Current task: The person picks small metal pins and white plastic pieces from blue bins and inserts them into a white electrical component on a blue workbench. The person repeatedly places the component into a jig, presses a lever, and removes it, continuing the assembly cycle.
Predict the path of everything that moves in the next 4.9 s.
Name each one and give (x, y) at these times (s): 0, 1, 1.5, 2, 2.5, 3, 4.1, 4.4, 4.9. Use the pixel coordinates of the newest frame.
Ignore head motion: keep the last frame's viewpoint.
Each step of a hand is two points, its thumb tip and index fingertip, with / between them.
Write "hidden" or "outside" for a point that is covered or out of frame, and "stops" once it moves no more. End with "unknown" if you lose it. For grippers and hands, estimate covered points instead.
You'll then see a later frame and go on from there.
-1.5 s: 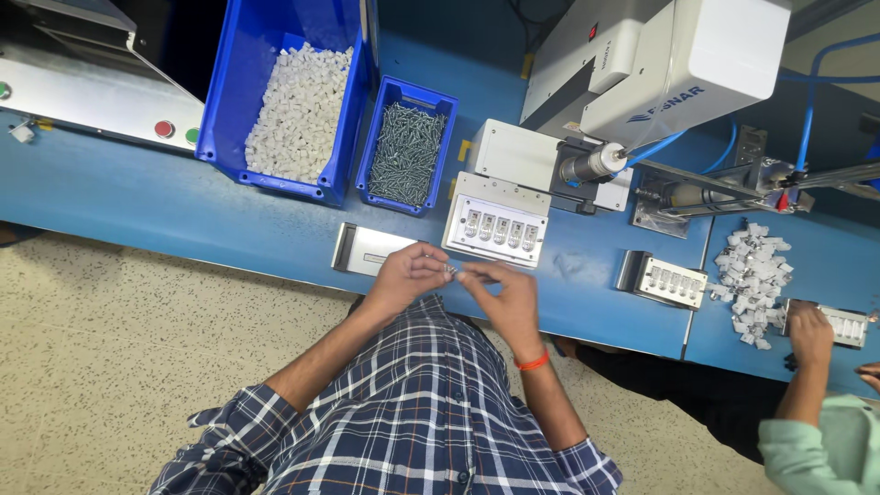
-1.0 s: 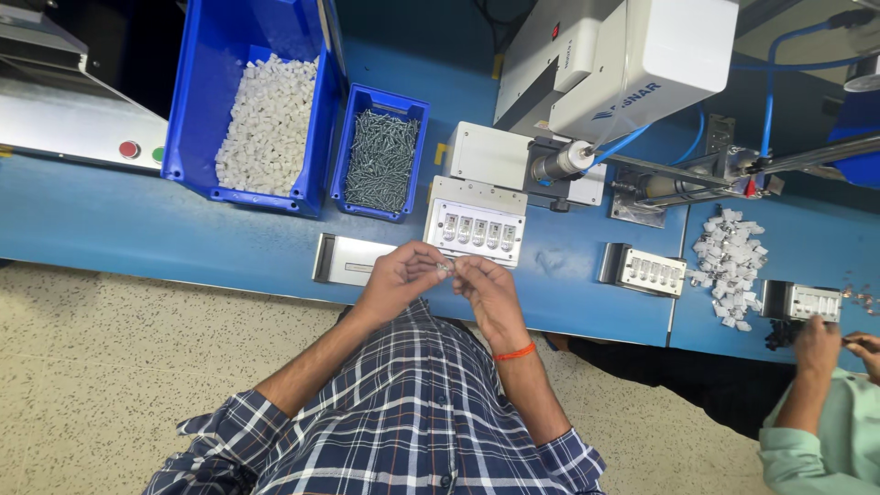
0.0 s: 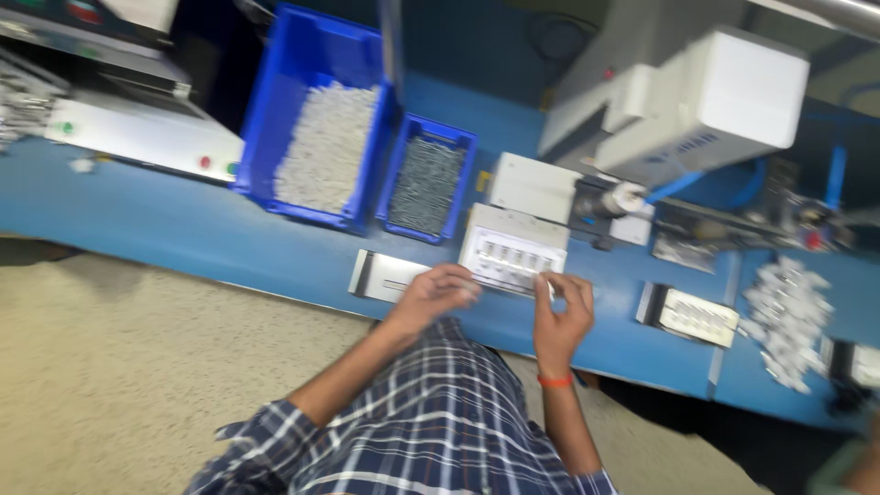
small bunch of metal pins: (462, 287) (453, 295) (468, 301) (446, 290) (440, 286) (442, 286) (468, 287) (440, 285) (447, 293)
left hand: (467, 295)/(472, 280) (470, 303)/(462, 287) (473, 307)/(472, 287) (467, 295)/(465, 285) (445, 275)/(454, 280) (448, 281)/(458, 282) (462, 284)/(474, 287) (443, 276)/(459, 281) (452, 287)/(458, 287)
right hand: (536, 280)/(541, 277) (493, 297)/(498, 285) (477, 307)/(477, 298) (529, 271)/(534, 265) (521, 268)/(525, 263) (523, 262)/(526, 259) (493, 294)/(494, 285) (509, 266)/(512, 259) (489, 276)/(491, 263)

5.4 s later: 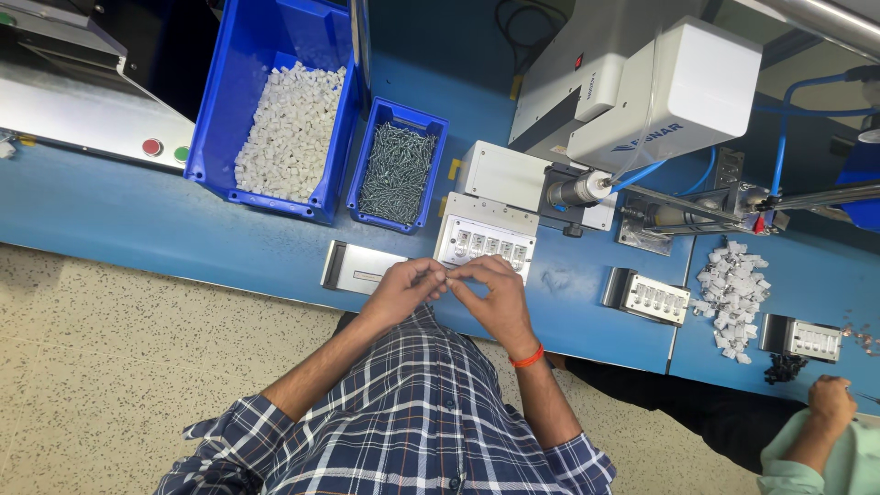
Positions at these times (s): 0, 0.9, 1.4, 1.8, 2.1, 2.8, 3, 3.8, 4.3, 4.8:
white five-slot fixture tray: (487, 249) (487, 249) (493, 243) (383, 271) (374, 271) (380, 275) stops
handful of white plastic pieces: hidden hidden hidden hidden hidden (295, 162) (284, 160) (354, 276) (332, 279) (331, 285)
left hand: (442, 275)/(448, 274) (410, 268)/(418, 257) (405, 281)/(411, 270) (300, 240)/(301, 230) (292, 168)/(286, 144) (296, 149)/(305, 149) (285, 140)/(298, 148) (359, 280)/(367, 270) (334, 268)/(348, 273) (337, 271)/(347, 273)
right hand: (455, 280)/(455, 270) (469, 236)/(471, 231) (492, 273)/(495, 217) (398, 295)/(394, 245) (369, 292)/(365, 252) (353, 295)/(367, 272) (356, 293)/(367, 272) (371, 287)/(370, 275) (412, 284)/(413, 276) (410, 280)/(411, 276)

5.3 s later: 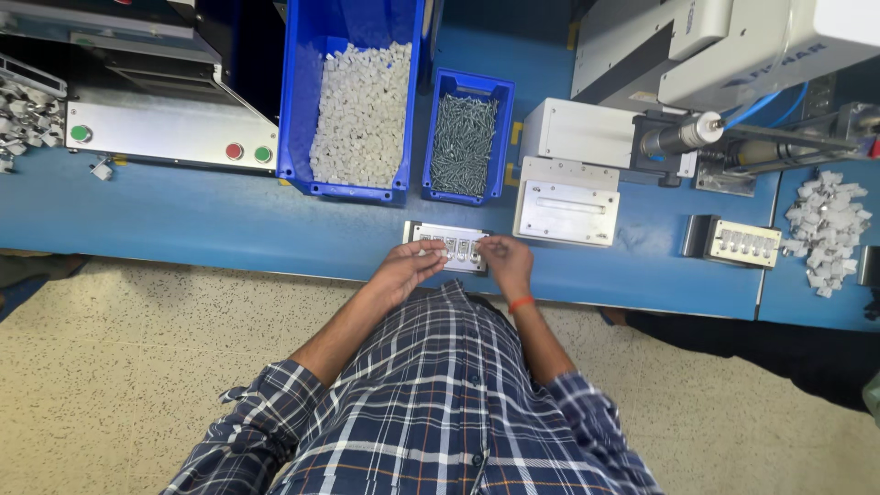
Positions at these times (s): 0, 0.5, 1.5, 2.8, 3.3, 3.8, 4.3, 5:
left hand: (437, 254)/(443, 248) (441, 247)/(452, 243) (426, 246)/(437, 247) (420, 248)/(427, 244) (428, 246)/(430, 242) stops
right hand: (478, 246)/(482, 241) (474, 251)/(474, 242) (472, 243)/(474, 237) (459, 244)/(460, 238) stops

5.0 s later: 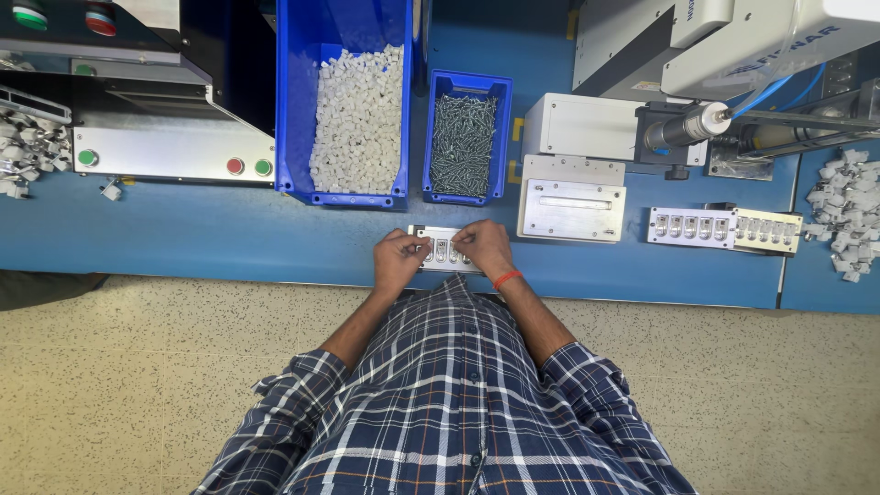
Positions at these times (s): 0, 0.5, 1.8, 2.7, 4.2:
left hand: (429, 247)/(428, 238) (427, 247)/(427, 241) (426, 242)/(431, 235) (372, 194)/(383, 195) (444, 243)/(442, 235)

